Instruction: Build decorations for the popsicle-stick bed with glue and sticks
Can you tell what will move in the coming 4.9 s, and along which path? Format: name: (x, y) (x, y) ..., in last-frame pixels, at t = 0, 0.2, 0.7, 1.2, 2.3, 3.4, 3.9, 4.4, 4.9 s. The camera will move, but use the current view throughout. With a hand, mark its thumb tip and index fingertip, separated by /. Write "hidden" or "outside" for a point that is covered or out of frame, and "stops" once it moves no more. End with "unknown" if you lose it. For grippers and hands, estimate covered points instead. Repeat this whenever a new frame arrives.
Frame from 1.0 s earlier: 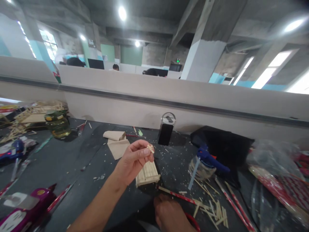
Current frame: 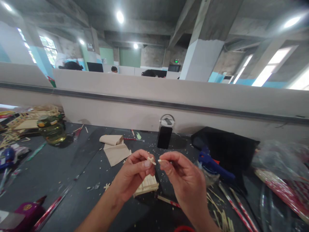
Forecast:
right hand: (163, 160)/(160, 163) (159, 161)/(158, 163) (158, 162)/(156, 165) (157, 161)/(155, 165) (158, 164)/(154, 168) (158, 164)/(155, 155) (157, 163)/(155, 167) (157, 162)/(155, 169) (160, 164)/(156, 157)

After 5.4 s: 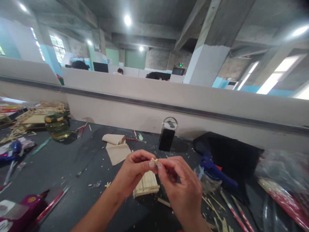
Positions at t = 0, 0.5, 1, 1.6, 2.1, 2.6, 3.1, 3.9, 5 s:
small wooden stick star: (154, 161) (154, 162) (153, 160) (154, 161) (153, 162) (153, 162) (153, 161) (152, 159) (150, 168)
left hand: (156, 164)/(154, 159) (156, 165)/(154, 161) (153, 162)/(153, 157) (155, 164)/(154, 159) (154, 164)/(153, 159) (155, 166)/(153, 161) (155, 165)/(153, 159) (152, 162)/(153, 154) (155, 174)/(149, 165)
right hand: (161, 164)/(157, 166) (159, 164)/(157, 168) (162, 164)/(158, 158) (160, 163)/(158, 167) (160, 166)/(158, 161) (160, 164)/(157, 170) (159, 163)/(156, 169) (162, 163)/(159, 155) (158, 201)/(147, 197)

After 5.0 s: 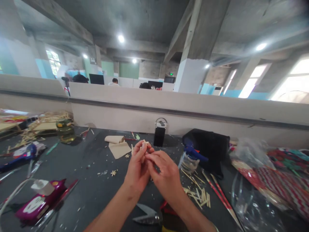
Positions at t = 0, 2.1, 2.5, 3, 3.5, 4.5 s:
small wooden stick star: (145, 143) (134, 134) (136, 135) (136, 136) stops
blue hot glue gun: (194, 153) (167, 142) (161, 141) stops
left hand: (147, 145)/(144, 143) (135, 136)/(135, 136) (136, 137)/(137, 136) (137, 137)/(138, 138) stops
right hand: (150, 159)/(144, 158) (168, 138)/(162, 149) (158, 141)/(156, 139) (155, 141)/(154, 142) (155, 141)/(154, 141) (158, 137)/(154, 153)

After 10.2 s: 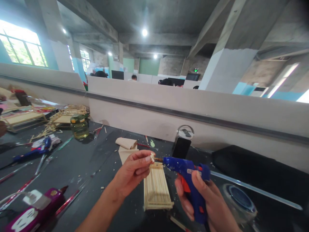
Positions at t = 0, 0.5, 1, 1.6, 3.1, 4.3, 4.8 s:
blue hot glue gun: (190, 173) (190, 174) (192, 176) (192, 178) (194, 178) (238, 188) (246, 195)
right hand: (190, 169)/(177, 192) (188, 169)/(178, 191) (188, 173)/(180, 188) (185, 177)/(176, 181) (186, 175)/(178, 193) (239, 194)/(234, 177) (176, 205)/(162, 193)

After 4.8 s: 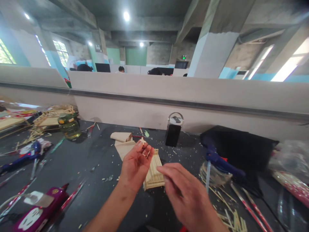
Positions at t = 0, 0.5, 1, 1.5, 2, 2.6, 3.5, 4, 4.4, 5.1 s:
small wooden stick star: (142, 142) (149, 146) (159, 151) (162, 154) (162, 154) (162, 155) (161, 153) (161, 156) (160, 156) (155, 150)
left hand: (143, 144)/(142, 143) (149, 148)/(148, 146) (159, 153)/(158, 150) (162, 154)/(161, 152) (163, 155)/(161, 153) (163, 155)/(161, 154) (161, 155)/(160, 152) (164, 159)/(160, 156) (162, 159)/(158, 155) (157, 154)/(154, 150)
right hand: (167, 178)/(155, 172) (153, 162)/(147, 163) (172, 155)/(169, 159) (168, 154)/(166, 159) (167, 154)/(165, 159) (167, 155)/(165, 158) (165, 156)/(161, 157) (166, 158)/(163, 160) (166, 159)/(162, 157) (172, 159)/(171, 167)

